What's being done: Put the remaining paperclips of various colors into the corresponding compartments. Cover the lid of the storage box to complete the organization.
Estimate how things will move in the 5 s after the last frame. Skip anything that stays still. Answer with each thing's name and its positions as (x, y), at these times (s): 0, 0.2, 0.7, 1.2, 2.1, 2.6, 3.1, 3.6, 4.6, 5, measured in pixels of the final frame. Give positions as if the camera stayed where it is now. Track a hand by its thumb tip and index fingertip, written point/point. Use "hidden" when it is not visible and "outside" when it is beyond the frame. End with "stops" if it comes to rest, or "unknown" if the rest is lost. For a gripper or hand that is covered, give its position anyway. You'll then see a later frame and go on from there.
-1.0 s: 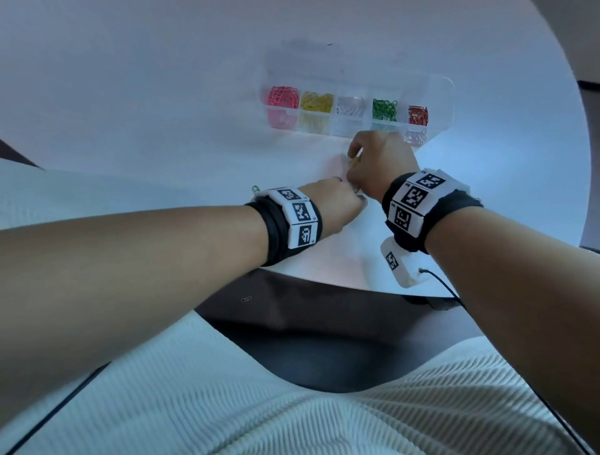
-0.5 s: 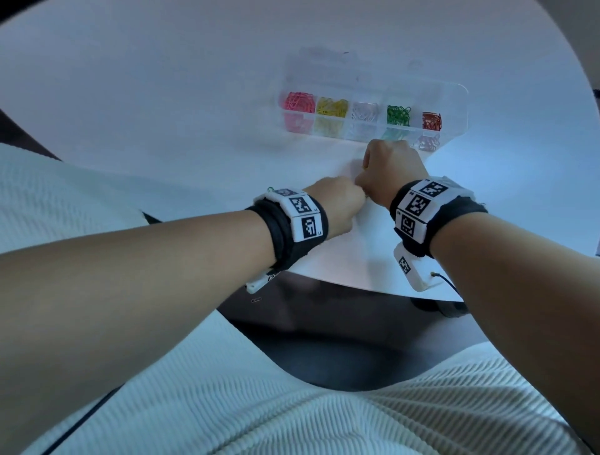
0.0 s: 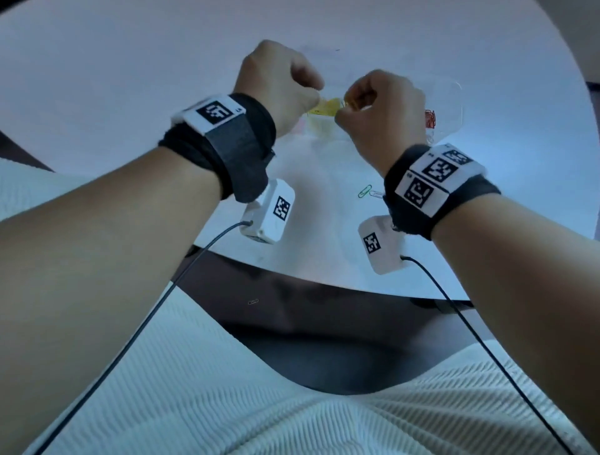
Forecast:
white paperclip: (342, 103) (333, 91) hidden hidden hidden hidden hidden hidden hidden hidden
left hand: (313, 93)/(324, 83) (304, 88)/(321, 79) (339, 112)/(344, 98) (276, 87)/(269, 63) stops
right hand: (342, 108)/(343, 102) (330, 95)/(332, 83) (307, 194)/(298, 178) (271, 191)/(269, 185) (418, 107)/(410, 109) (370, 194)/(364, 180) (356, 179)/(363, 179) (379, 185)/(372, 180) (368, 164)/(368, 160) (406, 82)/(403, 69)

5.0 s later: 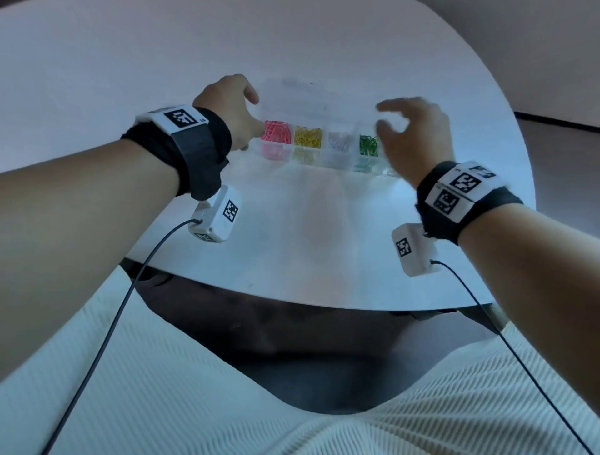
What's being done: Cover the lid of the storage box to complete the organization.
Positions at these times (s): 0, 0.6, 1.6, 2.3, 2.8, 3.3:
clear plastic storage box lid: (337, 107) (342, 106) (340, 132) (343, 143) (345, 143) (350, 150)
left hand: (262, 123)/(257, 101) (264, 98)/(268, 107) (266, 131)/(274, 96) (284, 159)/(292, 132) (295, 188)/(293, 130) (294, 172)/(294, 133)
right hand: (381, 119)/(377, 106) (424, 127)/(415, 126) (406, 163)/(411, 125) (387, 177)/(395, 148) (417, 173)/(404, 157) (400, 173)/(393, 156)

